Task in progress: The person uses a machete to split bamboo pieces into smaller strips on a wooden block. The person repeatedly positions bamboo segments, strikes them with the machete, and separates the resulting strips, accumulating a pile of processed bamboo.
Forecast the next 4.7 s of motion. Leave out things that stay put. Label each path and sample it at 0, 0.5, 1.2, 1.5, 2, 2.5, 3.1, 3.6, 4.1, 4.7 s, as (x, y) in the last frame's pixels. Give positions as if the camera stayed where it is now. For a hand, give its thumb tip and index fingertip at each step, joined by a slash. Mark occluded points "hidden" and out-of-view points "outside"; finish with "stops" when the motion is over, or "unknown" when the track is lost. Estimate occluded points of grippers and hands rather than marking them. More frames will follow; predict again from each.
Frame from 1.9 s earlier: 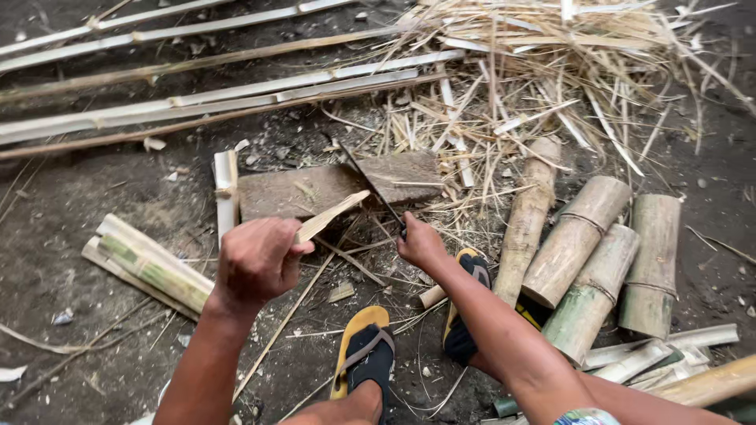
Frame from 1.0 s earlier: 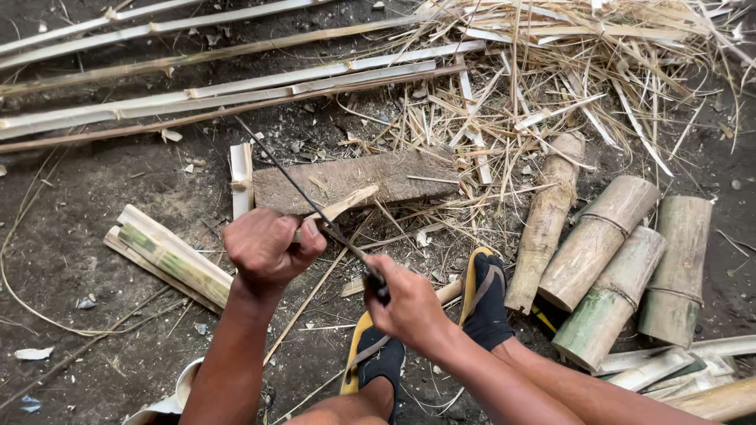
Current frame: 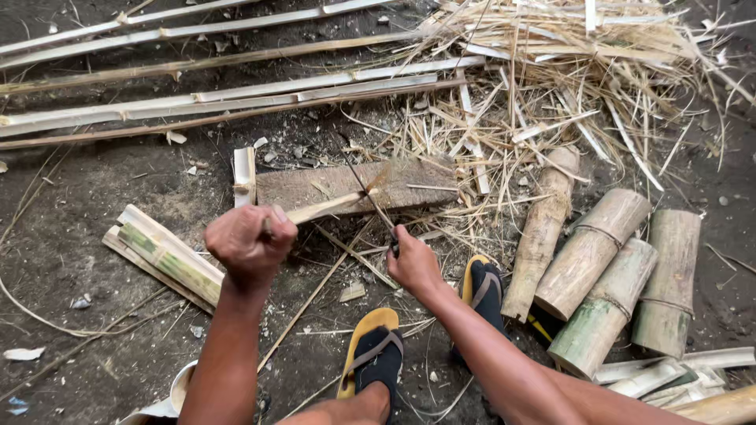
machete: (371, 198) (377, 209) (324, 209) (337, 213) (334, 215) (383, 218) (351, 175) (359, 178) (357, 175) (376, 188)
short split bamboo slat: (314, 211) (315, 214) (330, 202) (321, 202) (319, 202) (318, 190) (335, 190) (339, 188) (331, 180) (339, 179)
left hand: (274, 209)/(273, 229) (281, 221)/(276, 238) (295, 205)/(292, 222) (272, 192)/(276, 211) (281, 179)/(274, 200) (295, 165)/(297, 148) (330, 191)/(313, 186) (332, 189)/(313, 183) (331, 177)/(313, 175) (325, 172)/(309, 171)
right hand: (388, 249)/(392, 232) (392, 258)/(397, 242) (371, 277)/(368, 249) (379, 259)/(376, 235) (366, 265)/(365, 238) (394, 271)/(401, 265) (368, 251)/(377, 243) (372, 247)/(384, 236) (379, 254)/(389, 240) (387, 248)/(397, 234)

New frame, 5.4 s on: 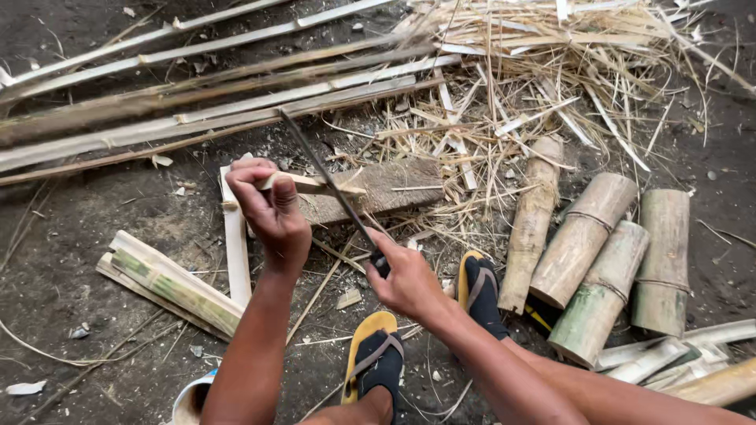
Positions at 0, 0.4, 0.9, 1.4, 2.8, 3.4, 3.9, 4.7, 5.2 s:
machete: (334, 189) (335, 192) (336, 201) (316, 199) (368, 215) (319, 227) (344, 220) (354, 219) (373, 210)
short split bamboo slat: (310, 184) (300, 185) (305, 187) (313, 193) (297, 189) (297, 206) stops
left hand: (278, 175)/(266, 177) (281, 181)/(266, 180) (281, 175)/(267, 177) (293, 205)/(281, 194) (299, 192)/(266, 167) (235, 194)/(252, 205) (230, 189)/(251, 202) (226, 202)/(242, 204) (273, 194)/(268, 191)
right hand: (364, 261)/(360, 220) (367, 264)/(365, 230) (366, 270)/(366, 236) (369, 280)/(364, 246) (388, 279)/(387, 237) (354, 277)/(343, 234) (367, 259)/(353, 222) (370, 273)/(365, 234) (387, 263)/(390, 235)

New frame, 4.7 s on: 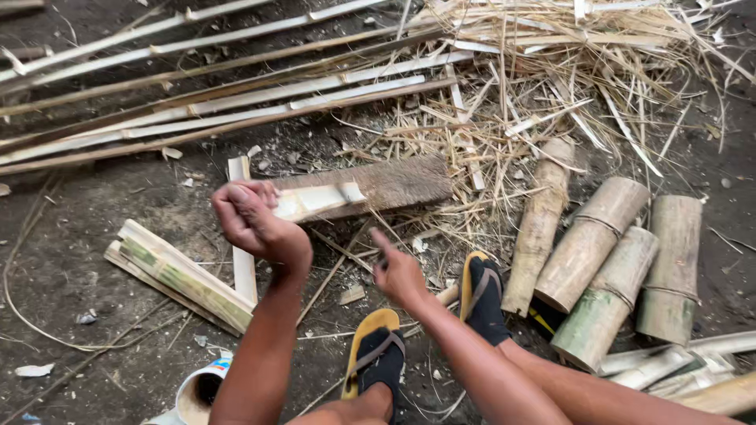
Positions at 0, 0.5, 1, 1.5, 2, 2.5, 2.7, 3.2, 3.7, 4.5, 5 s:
machete: (364, 213) (383, 204) (328, 254) (355, 249) (372, 231) (393, 215) (396, 216) (384, 215) (364, 206) (357, 177) (364, 199)
short split bamboo slat: (313, 201) (310, 208) (356, 264) (378, 242) (378, 243) (359, 239) (360, 238) (359, 229) (355, 211) (379, 209) (360, 196)
left hand: (237, 191)/(253, 193) (284, 184)/(279, 181) (329, 276)/(302, 278) (332, 258)/(307, 258) (336, 272)/(311, 266) (310, 270)/(287, 263) (305, 262)/(287, 260) (311, 243)/(295, 249) (317, 197)/(308, 213) (348, 193)/(326, 189) (313, 173)/(294, 166)
right hand: (377, 267)/(374, 228) (394, 257)/(399, 229) (383, 306)/(365, 264) (393, 292)/(387, 267) (411, 252)/(412, 239) (411, 246)/(405, 235) (413, 244)/(415, 235) (397, 250)/(403, 241) (384, 255)/(390, 241) (388, 268)/(395, 259) (380, 247)/(388, 237)

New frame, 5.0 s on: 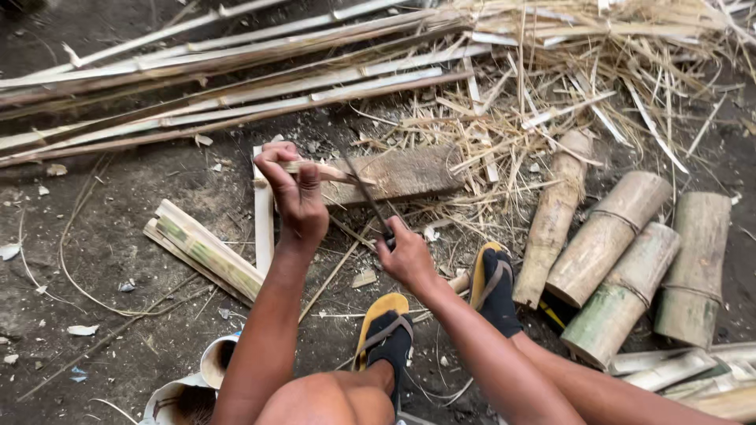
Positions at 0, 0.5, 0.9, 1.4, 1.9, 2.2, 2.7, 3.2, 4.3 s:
machete: (364, 191) (381, 196) (370, 187) (373, 186) (375, 187) (347, 209) (305, 243) (347, 199) (360, 177)
short split bamboo slat: (325, 172) (311, 167) (298, 174) (291, 170) (278, 163) (230, 182) (190, 271) stops
short split bamboo slat: (263, 218) (263, 218) (263, 218) (263, 218) (263, 218) (263, 218) (263, 218) (264, 167) (346, 180)
left hand: (305, 162)/(291, 157) (292, 149)/(278, 147) (302, 163)/(288, 161) (281, 158)/(271, 161) (273, 151)/(257, 141) (286, 181)/(283, 179) (271, 240)/(238, 230) (288, 228)/(266, 218) (315, 171)/(315, 164)
right hand: (378, 237)/(386, 228) (395, 235)/(408, 223) (384, 238)/(389, 235) (388, 234)/(398, 222) (394, 233)/(403, 225) (361, 256)/(374, 251) (324, 282)/(332, 277) (365, 252)/(374, 240) (385, 242)/(397, 232)

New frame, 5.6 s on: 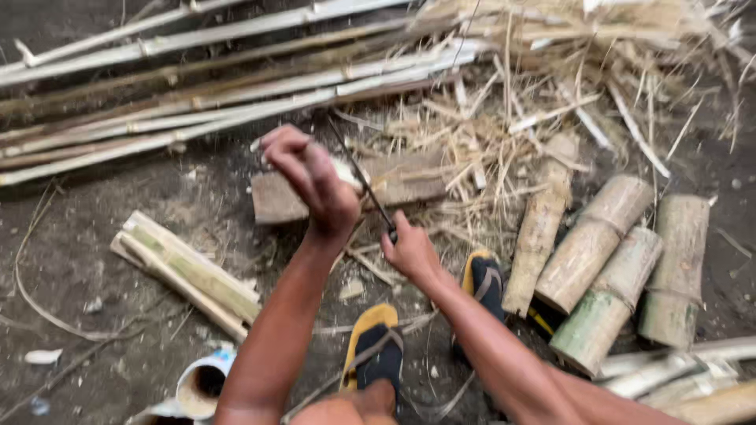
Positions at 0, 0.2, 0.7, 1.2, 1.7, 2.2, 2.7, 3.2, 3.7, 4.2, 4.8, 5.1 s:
machete: (364, 183) (372, 171) (381, 201) (358, 198) (355, 194) (338, 187) (333, 174) (399, 119) (370, 173) (380, 187) (351, 169) (359, 184)
short split bamboo slat: (339, 171) (340, 174) (338, 187) (365, 239) (355, 238) (328, 211) (344, 189) (349, 175) (354, 179) (340, 236) (358, 264) (350, 266)
left hand: (316, 155)/(311, 152) (321, 159)/(308, 157) (294, 161)/(290, 155) (340, 245)/(327, 241) (332, 241)/(317, 234) (296, 211)/(282, 202) (309, 177)/(303, 171) (321, 158)/(313, 147) (319, 161)/(315, 149) (314, 227)/(302, 224) (366, 241)/(340, 243) (366, 236)/(342, 241)
right hand: (384, 237)/(396, 230) (385, 249)/(398, 245) (394, 241)/(404, 232) (383, 264)/(393, 252) (381, 253)/(390, 243) (371, 257)/(382, 246) (374, 247)/(385, 241) (384, 225)/(393, 220) (382, 224)/(392, 223) (409, 245)/(419, 235) (408, 266)/(417, 259) (404, 256)/(410, 246)

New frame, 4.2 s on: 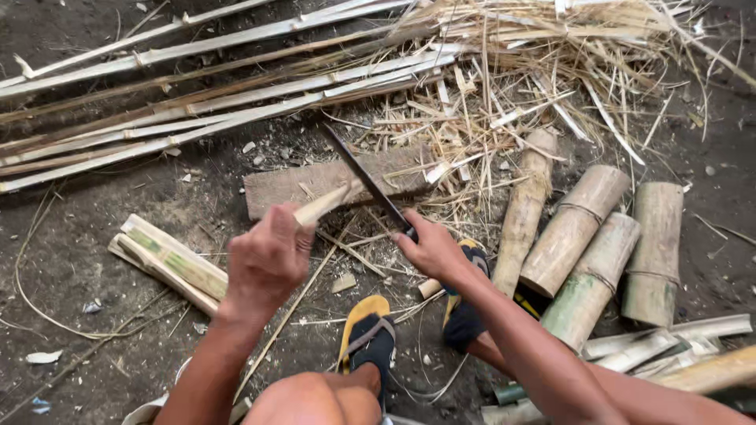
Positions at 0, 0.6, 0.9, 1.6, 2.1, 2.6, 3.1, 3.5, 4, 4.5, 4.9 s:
machete: (370, 184) (339, 163) (348, 179) (371, 192) (386, 194) (389, 195) (378, 218) (374, 204) (355, 218) (325, 201) (376, 195)
short split bamboo slat: (321, 207) (349, 215) (347, 216) (339, 219) (342, 222) (330, 229) (313, 223) (315, 220) (313, 213) (309, 207) (310, 197)
left hand: (305, 219)/(293, 218) (355, 230)/(330, 233) (354, 224)/(332, 231) (331, 234)/(319, 234) (333, 241)/(319, 250) (313, 260)/(301, 249) (287, 244)/(272, 236) (294, 234)/(284, 230) (273, 224)/(269, 229) (275, 207)/(273, 218) (275, 190)/(282, 181)
right hand: (399, 238)/(409, 229) (395, 253)/(404, 247) (393, 246)/(398, 237) (396, 232)/(403, 226) (406, 228)/(413, 219) (410, 238)/(420, 229) (398, 240)/(403, 233) (394, 245)/(399, 237) (370, 261)/(376, 253) (369, 258)/(375, 252) (392, 246)/(404, 238)

